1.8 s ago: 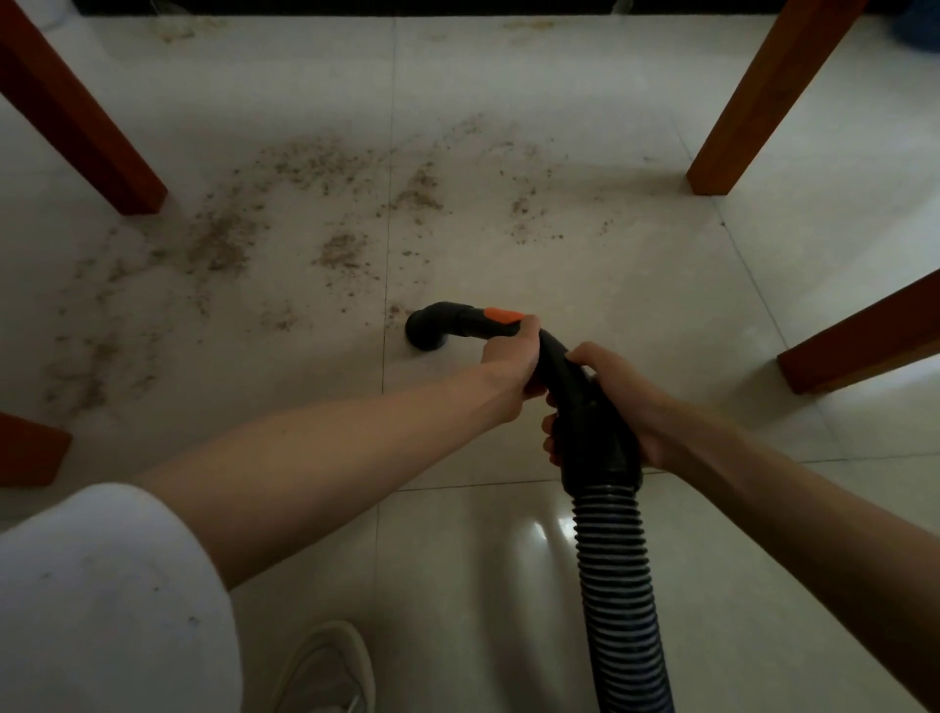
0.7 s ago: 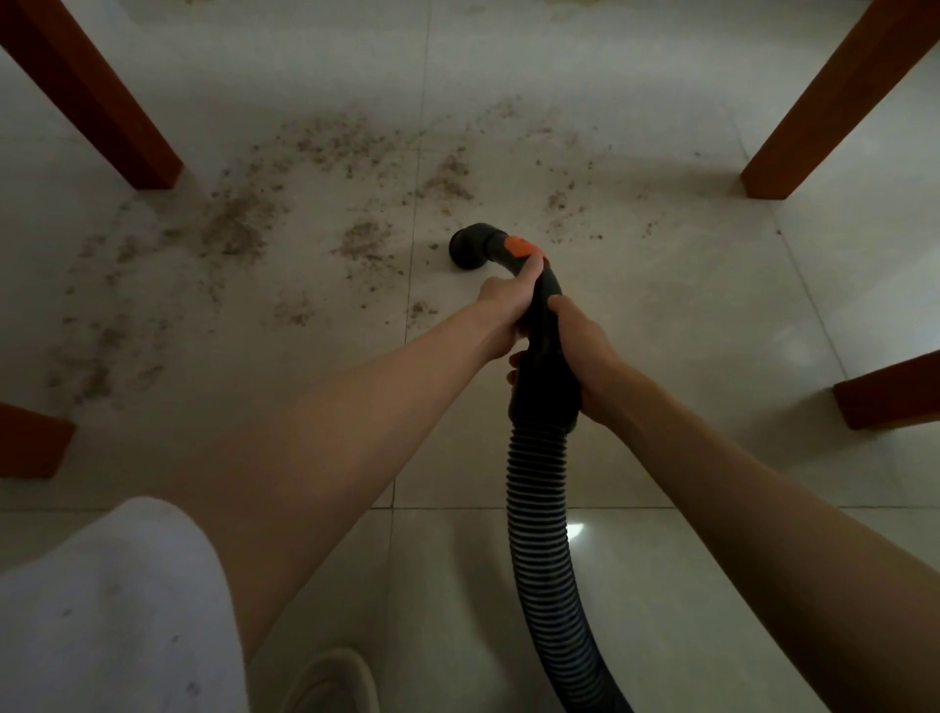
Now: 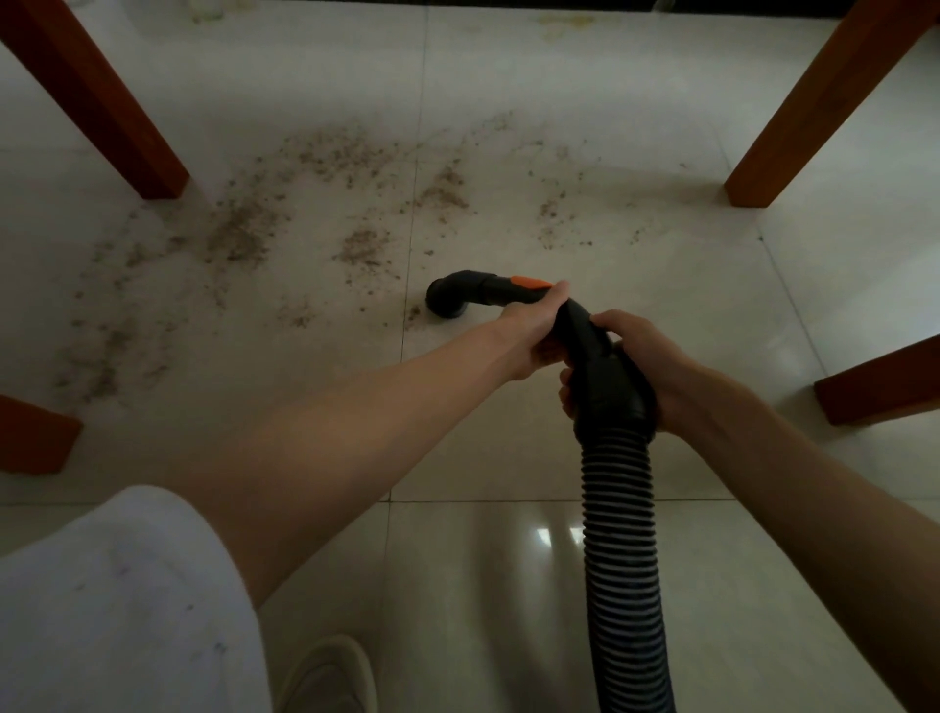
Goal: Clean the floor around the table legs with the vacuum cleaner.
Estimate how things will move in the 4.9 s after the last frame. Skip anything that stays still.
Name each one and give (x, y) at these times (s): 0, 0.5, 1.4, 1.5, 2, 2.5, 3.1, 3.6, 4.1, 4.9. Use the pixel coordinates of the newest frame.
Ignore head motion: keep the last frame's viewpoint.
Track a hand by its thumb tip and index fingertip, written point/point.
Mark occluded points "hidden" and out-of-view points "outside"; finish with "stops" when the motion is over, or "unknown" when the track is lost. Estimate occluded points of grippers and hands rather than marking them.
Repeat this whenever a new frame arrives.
black vacuum cleaner handle with nozzle and ribbed hose: (605, 379) (571, 386) (568, 421) (565, 428) (539, 467) (504, 442) (498, 379) (498, 373) (462, 418) (380, 465)
left hand: (569, 287)/(570, 316) (548, 284)/(545, 312) (523, 308)/(531, 335) (519, 314)/(528, 342) (495, 337)/(513, 369) (472, 312)/(495, 345) (482, 258)/(493, 293) (479, 258)/(491, 288) (438, 301)/(451, 329) (357, 316)/(376, 348)
right hand: (578, 327)/(560, 368) (547, 325)/(527, 366) (532, 351)/(517, 397) (527, 356)/(516, 407) (496, 384)/(493, 435) (474, 353)/(471, 398) (479, 292)/(473, 339) (472, 289)/(466, 332) (431, 326)/(423, 367) (340, 379)/(341, 411)

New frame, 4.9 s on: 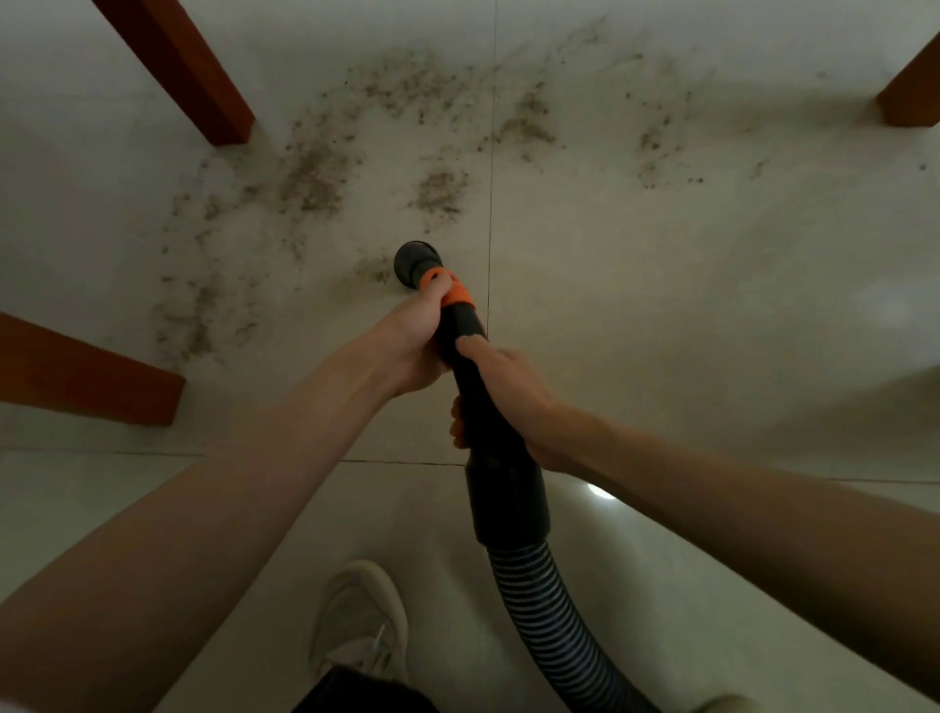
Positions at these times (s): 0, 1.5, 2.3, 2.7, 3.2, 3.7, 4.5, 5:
black vacuum cleaner handle with nozzle and ribbed hose: (489, 437) (458, 387) (438, 346) (436, 322) (428, 327) (449, 315) (493, 311) (534, 313)
left hand: (456, 274)/(477, 310) (466, 236)/(475, 268) (431, 201)/(446, 241) (447, 180)/(453, 215) (452, 187)/(459, 222) (474, 177)/(477, 213) (540, 170)/(538, 209) (604, 178)/(594, 218)
right hand: (450, 346)/(449, 380) (457, 276)/(432, 325) (424, 232)/(408, 280) (433, 210)/(414, 256) (440, 213)/(411, 255) (463, 200)/(432, 239) (528, 199)/(482, 236) (592, 208)/(536, 240)

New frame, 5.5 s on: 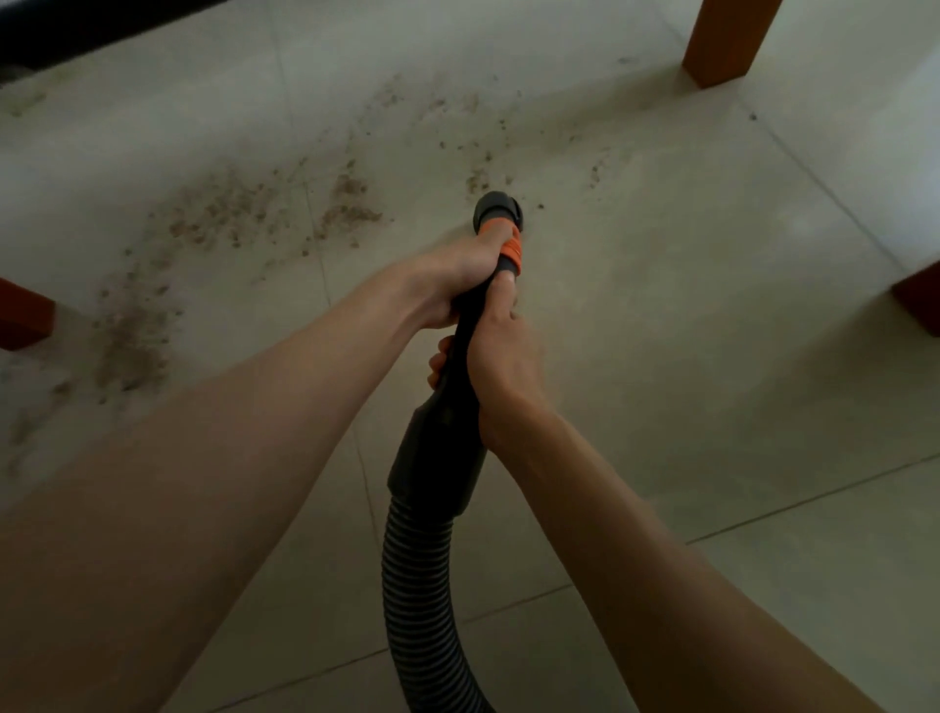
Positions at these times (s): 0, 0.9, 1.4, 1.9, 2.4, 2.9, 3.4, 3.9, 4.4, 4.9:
black vacuum cleaner handle with nozzle and ribbed hose: (455, 409) (549, 368) (569, 382) (567, 464) (483, 565) (397, 563) (358, 537) (383, 553) (361, 504) (347, 497)
left hand: (516, 231)/(510, 270) (636, 196)/(630, 240) (648, 208)/(641, 259) (543, 279)/(549, 309) (386, 384)/(416, 414) (256, 414)/(289, 451) (238, 410)/(272, 448) (244, 411)/(296, 438) (233, 371)/(288, 400) (213, 387)/(262, 412)
right hand: (494, 274)/(441, 319) (616, 238)/(555, 275) (630, 248)/(563, 289) (542, 321)/(517, 392) (382, 451)/(394, 513) (247, 477)/(273, 549) (184, 489)/(211, 551) (219, 499)/(279, 542) (216, 454)/(265, 501) (193, 455)/(247, 500)

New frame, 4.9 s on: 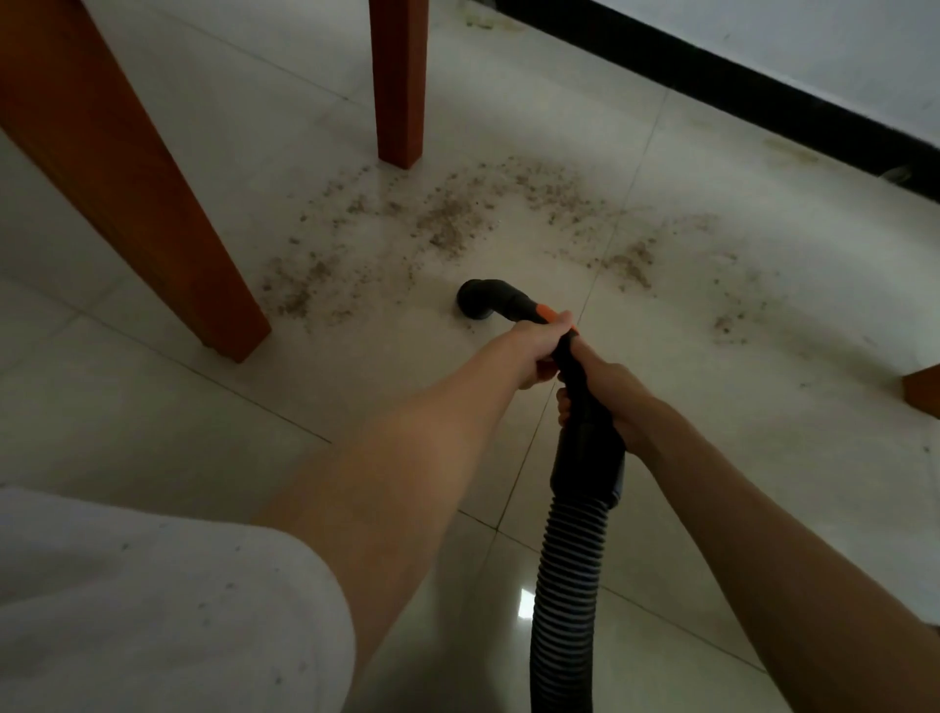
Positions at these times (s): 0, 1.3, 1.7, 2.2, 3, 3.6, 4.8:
black vacuum cleaner handle with nozzle and ribbed hose: (590, 429) (578, 445) (546, 435) (481, 435) (459, 432) (454, 431) (448, 420)
left hand: (569, 312)/(560, 342) (547, 328)/(542, 356) (519, 320)/(517, 346) (451, 319)/(460, 343) (411, 318)/(420, 347) (412, 311)/(426, 341) (437, 293)/(442, 331)
right hand: (560, 340)/(554, 383) (536, 352)/(527, 403) (508, 342)/(497, 392) (439, 351)/(435, 396) (404, 350)/(404, 397) (406, 345)/(406, 390) (433, 325)/(407, 370)

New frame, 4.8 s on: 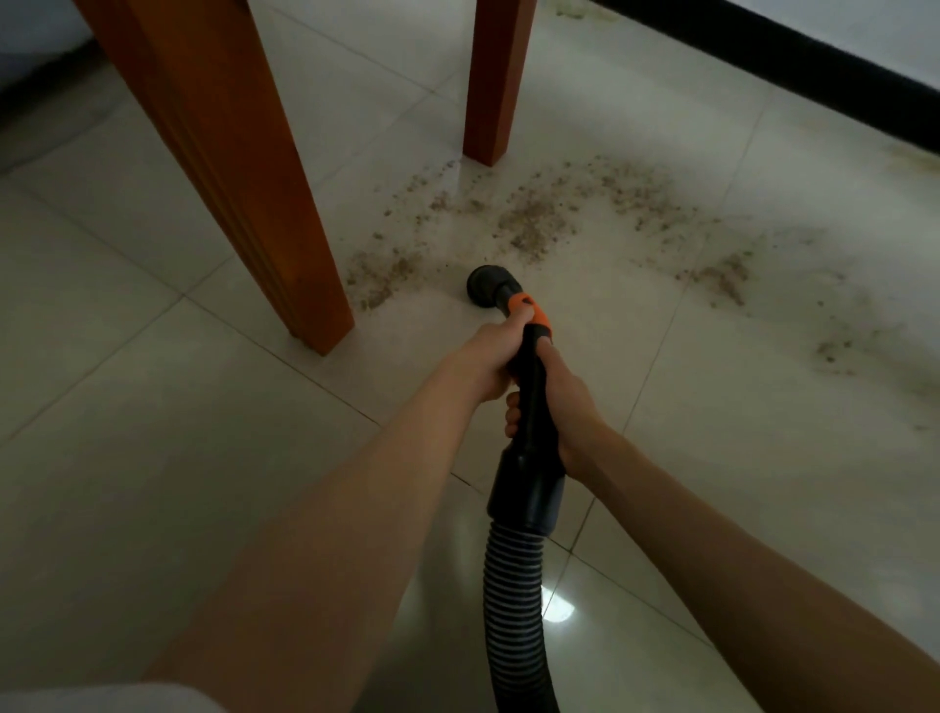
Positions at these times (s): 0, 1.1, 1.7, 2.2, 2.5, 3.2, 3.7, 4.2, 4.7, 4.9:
black vacuum cleaner handle with nozzle and ribbed hose: (536, 437) (548, 406) (559, 405) (557, 395) (553, 383) (569, 393) (595, 409) (616, 392) (597, 372) (593, 368)
left hand: (533, 303)/(530, 341) (568, 280)/(554, 315) (580, 279)/(563, 315) (570, 271)/(552, 304) (571, 256)/(550, 289) (589, 267)/(571, 298) (641, 289)/(621, 321) (636, 269)/(623, 302) (597, 257)/(585, 290) (593, 259)/(582, 288)
right hand: (532, 338)/(500, 383) (558, 318)/(527, 351) (573, 319)/(539, 348) (563, 304)/(536, 336) (564, 292)/(532, 323) (580, 298)/(547, 331) (626, 318)/(577, 341) (631, 299)/(591, 330) (590, 281)/(558, 307) (590, 283)/(556, 305)

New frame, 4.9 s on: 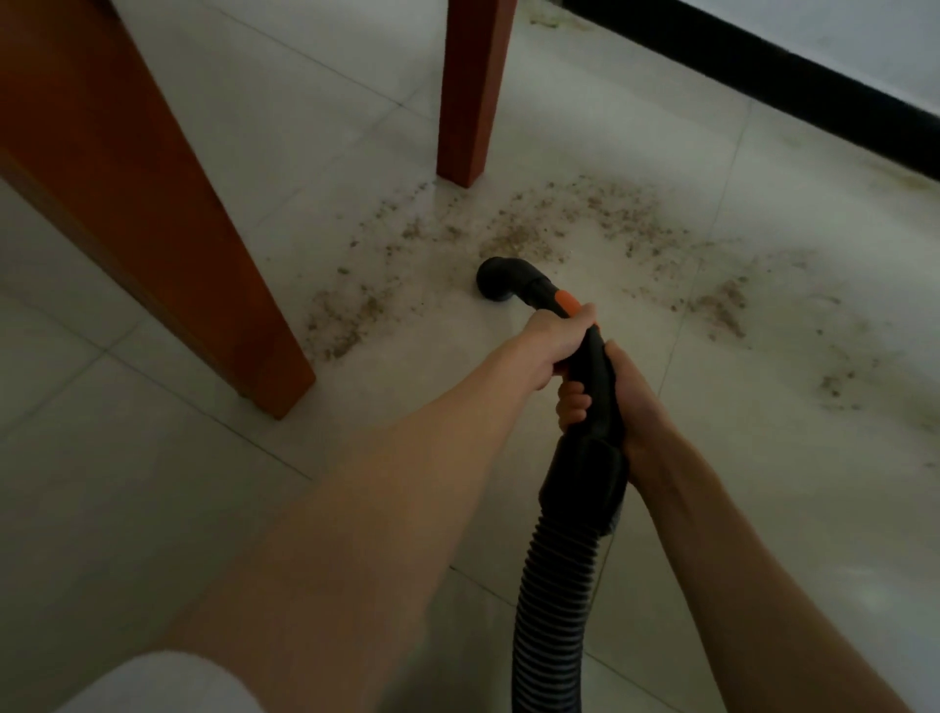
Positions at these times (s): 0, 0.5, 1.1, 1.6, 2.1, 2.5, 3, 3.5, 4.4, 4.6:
black vacuum cleaner handle with nozzle and ribbed hose: (598, 434) (605, 460) (610, 473) (601, 464) (576, 432) (609, 450) (585, 442) (588, 451) (554, 497) (551, 496)
left hand: (592, 304)/(578, 332) (602, 313)/(577, 340) (583, 333)/(572, 358) (584, 336)/(566, 361) (560, 306)/(547, 335) (575, 331)/(559, 355) (548, 319)/(535, 344) (531, 334)/(524, 359) (483, 364)/(485, 388) (471, 361)/(481, 388)
right hand: (592, 337)/(556, 367) (596, 368)/(587, 403) (589, 382)/(577, 418) (585, 384)/(568, 421) (560, 348)/(543, 386) (578, 371)/(566, 413) (554, 361)/(548, 401) (537, 372)/(540, 416) (493, 405)/(501, 455) (485, 405)/(493, 454)

